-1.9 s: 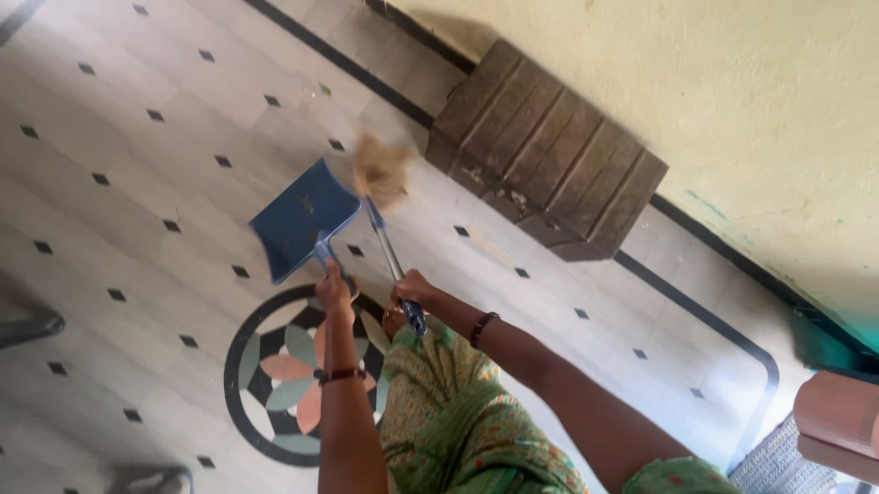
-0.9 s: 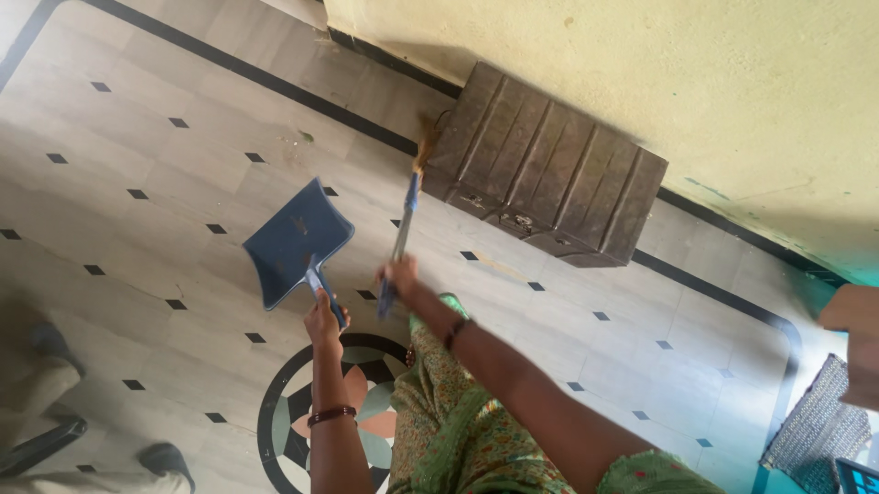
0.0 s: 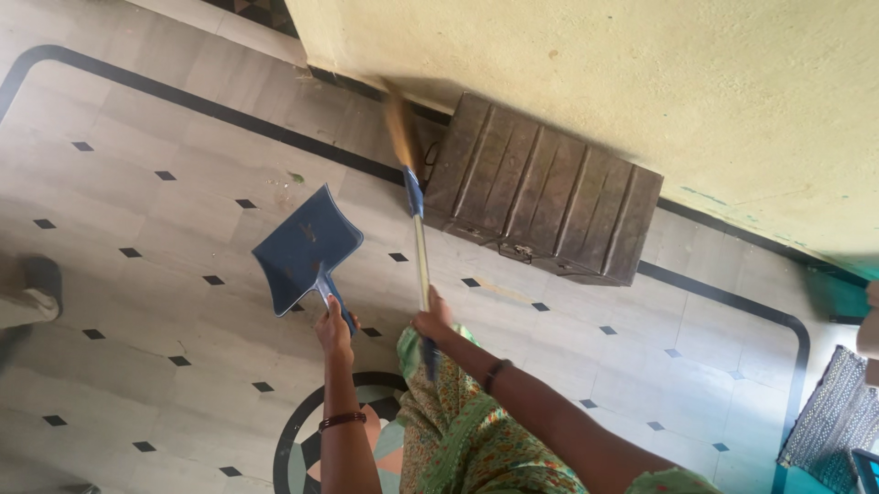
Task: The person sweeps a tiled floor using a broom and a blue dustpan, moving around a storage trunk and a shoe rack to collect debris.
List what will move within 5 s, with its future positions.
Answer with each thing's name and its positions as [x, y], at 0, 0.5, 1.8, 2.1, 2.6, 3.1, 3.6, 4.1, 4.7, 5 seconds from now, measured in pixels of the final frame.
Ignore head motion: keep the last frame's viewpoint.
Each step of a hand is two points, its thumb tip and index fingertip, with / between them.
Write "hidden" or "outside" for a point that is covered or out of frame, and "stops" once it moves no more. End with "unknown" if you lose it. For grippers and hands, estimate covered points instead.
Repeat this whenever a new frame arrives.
blue dustpan: [309, 252] [309, 248] [289, 315] [288, 342] [277, 392] [277, 414] [280, 430] [285, 454] outside outside
grass broom with blue and silver handle: [419, 224] [391, 189] [331, 243] [370, 231] [317, 287] [399, 304] [328, 300] [371, 383] [400, 364] [365, 411]
left hand: [331, 296]/[349, 310] [331, 294]/[350, 302] [324, 347]/[344, 351] [330, 374]/[352, 376] [323, 415]/[348, 414] [327, 429]/[354, 427] [333, 442]/[358, 439] [338, 460]/[363, 450] outside/[387, 479] outside/[407, 480]
right hand: [410, 314]/[428, 282] [447, 276]/[439, 237] [388, 288]/[385, 273] [428, 311]/[421, 278] [379, 323]/[380, 313] [423, 361]/[427, 338] [405, 356]/[393, 324] [425, 430]/[422, 412] [453, 418]/[452, 405] [433, 421]/[429, 414]

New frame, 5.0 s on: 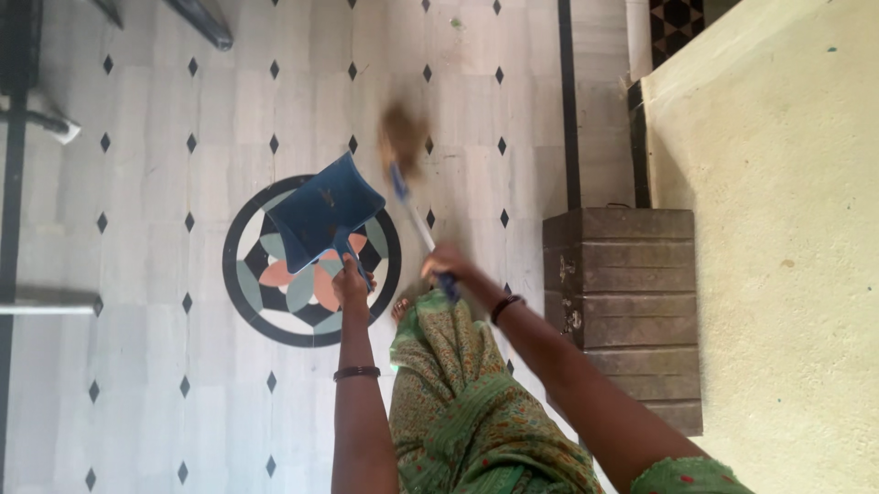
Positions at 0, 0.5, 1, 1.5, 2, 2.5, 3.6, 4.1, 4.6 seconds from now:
blue dustpan: [327, 214] [325, 250] [328, 276] [326, 272] [310, 287] [267, 283] [199, 297] [196, 312] [131, 344]
grass broom with blue and silver handle: [409, 209] [379, 291] [471, 214] [390, 239] [398, 262] [351, 213] [270, 249] [263, 245] [192, 259]
left hand: [345, 254]/[364, 267] [351, 281]/[367, 289] [357, 306]/[372, 315] [358, 307]/[371, 313] [341, 323]/[360, 331] [300, 310]/[321, 314] [243, 325]/[270, 327] [231, 341]/[262, 344] [185, 363]/[219, 356]
right hand: [420, 272]/[423, 268] [480, 309]/[482, 305] [539, 235]/[546, 231] [481, 267]/[486, 263] [488, 270]/[483, 269] [424, 270]/[430, 271] [344, 302]/[352, 290] [323, 279]/[334, 277] [271, 323]/[271, 299]

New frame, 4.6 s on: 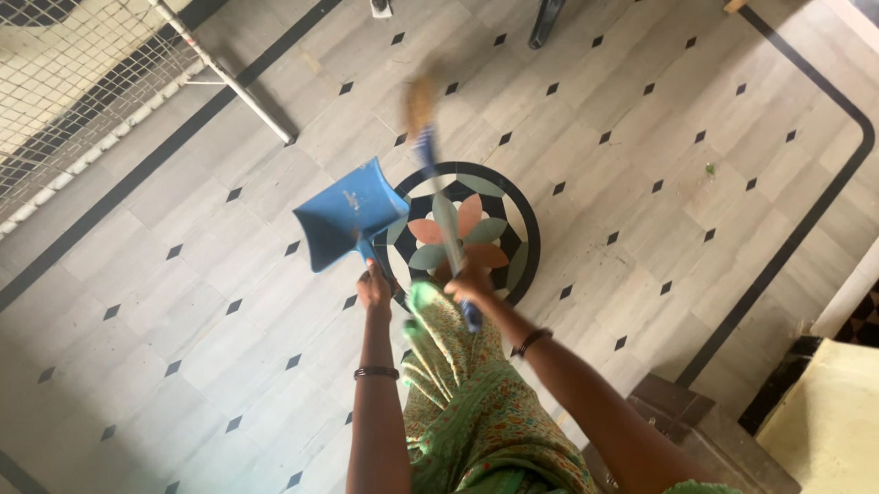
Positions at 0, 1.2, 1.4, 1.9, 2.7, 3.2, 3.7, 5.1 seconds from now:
blue dustpan: [350, 215] [288, 156] [276, 146] [234, 113] [213, 77] [195, 76] [198, 59] [249, 103]
grass broom with blue and silver handle: [438, 195] [334, 148] [360, 124] [284, 92] [281, 7] outside outside [423, 64]
left hand: [370, 260]/[389, 276] [304, 198]/[328, 214] [292, 191]/[318, 206] [253, 162]/[277, 179] [233, 126]/[260, 141] [226, 117]/[254, 129] [230, 102]/[259, 117] [273, 154]/[298, 171]
right hand: [447, 288]/[457, 269] [397, 212]/[391, 195] [374, 189]/[378, 183] [341, 156]/[342, 144] [312, 79]/[314, 74] [306, 47]/[308, 45] [298, 47]/[300, 47] [423, 97]/[428, 100]

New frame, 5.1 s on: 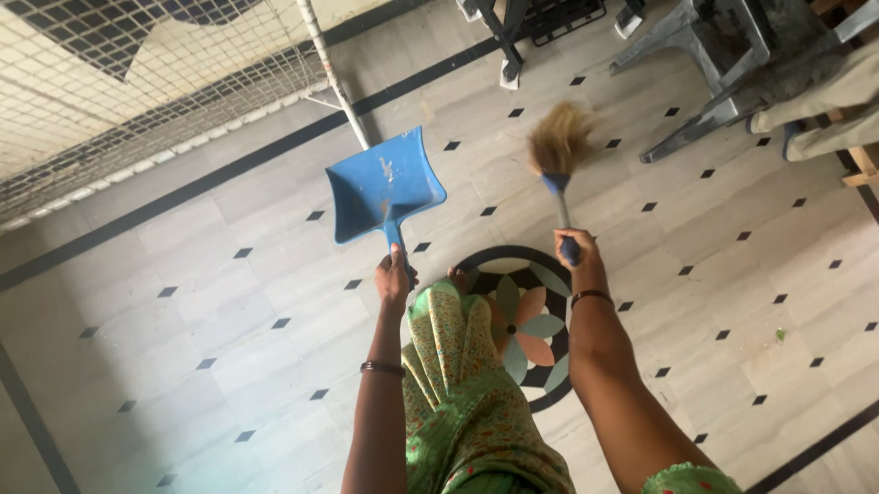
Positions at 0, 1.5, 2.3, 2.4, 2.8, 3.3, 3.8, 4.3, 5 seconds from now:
blue dustpan: [386, 188] [478, 232] [423, 150] [420, 145] [400, 109] [387, 98] [397, 99] [405, 114] [471, 120]
grass broom with blue and silver handle: [560, 195] [576, 231] [477, 142] [489, 127] [461, 75] [466, 54] [478, 59] [505, 103] [554, 135]
left hand: [394, 246]/[408, 261] [488, 284]/[492, 297] [436, 201]/[446, 220] [433, 196]/[444, 215] [420, 163]/[433, 180] [416, 147]/[428, 164] [422, 150]/[433, 166] [428, 165]/[438, 182] [483, 172]/[487, 192]
right hand: [549, 224]/[554, 230] [565, 299]/[573, 291] [506, 216]/[508, 203] [496, 199]/[498, 197] [487, 152]/[489, 149] [474, 125]/[473, 123] [476, 125]/[479, 129] [478, 162]/[482, 163] [536, 193]/[539, 195]

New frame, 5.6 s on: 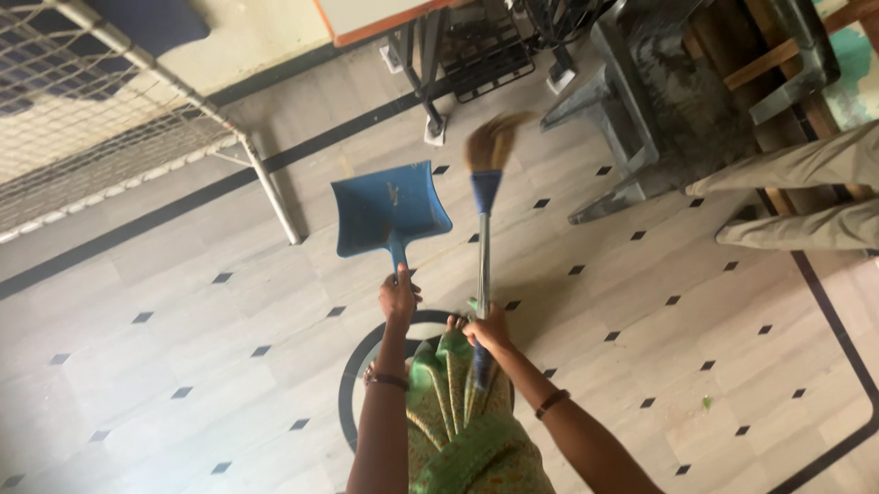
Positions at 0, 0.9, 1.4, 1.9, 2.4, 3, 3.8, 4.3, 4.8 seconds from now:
blue dustpan: [391, 211] [423, 206] [424, 200] [411, 208] [404, 262] [411, 304] [422, 416] [463, 454] outside
grass broom with blue and silver handle: [485, 233] [509, 178] [532, 149] [516, 207] [468, 280] [503, 323] [580, 448] [461, 465] outside
left hand: [403, 264]/[410, 280] [433, 256]/[440, 272] [433, 253]/[439, 268] [419, 265]/[425, 279] [403, 318]/[409, 336] [405, 361]/[411, 376] [416, 473]/[421, 486] outside outside
right hand: [469, 326]/[474, 309] [520, 257]/[522, 246] [517, 213]/[522, 210] [491, 270]/[499, 271] [446, 353]/[458, 349] [456, 369]/[465, 367] [552, 492]/outside outside outside

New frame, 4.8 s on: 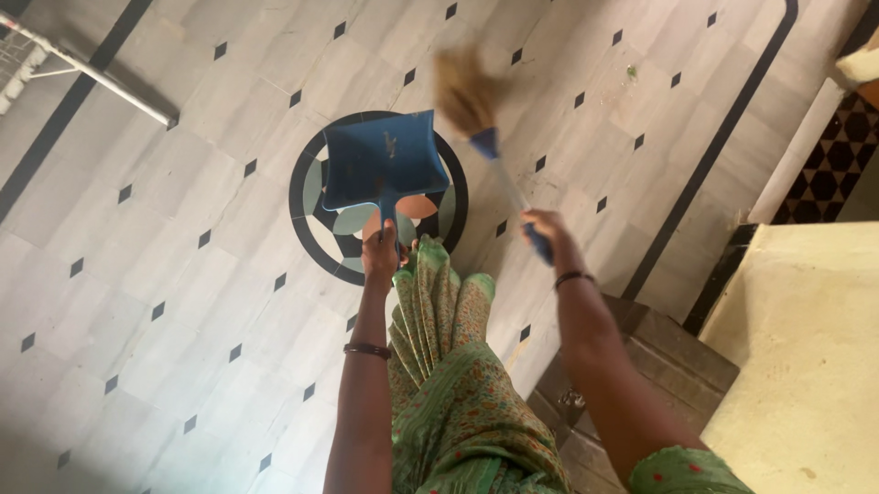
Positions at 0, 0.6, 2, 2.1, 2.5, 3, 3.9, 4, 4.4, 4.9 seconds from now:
blue dustpan: [385, 163] [435, 178] [570, 206] [569, 207] [574, 203] [597, 204] [665, 218] [667, 221] [690, 209] [671, 184]
grass broom with blue and silver handle: [496, 163] [419, 245] [568, 251] [605, 236] [641, 199] [617, 271] [700, 296] [707, 290] [698, 305] [708, 270]
left hand: [389, 219]/[399, 241] [436, 234]/[443, 253] [556, 255]/[551, 278] [557, 258]/[551, 279] [560, 255]/[554, 277] [575, 253]/[567, 274] [626, 256]/[612, 272] [629, 254]/[613, 271] [641, 230]/[621, 247] [625, 200]/[607, 215]
right hand: [518, 213]/[516, 217] [472, 304]/[471, 285] [627, 314]/[628, 313] [650, 305]/[650, 313] [656, 283]/[657, 293] [664, 340]/[672, 349] [692, 360]/[692, 373] [668, 355]/[661, 363] [615, 309]/[605, 311] [640, 284]/[637, 288]

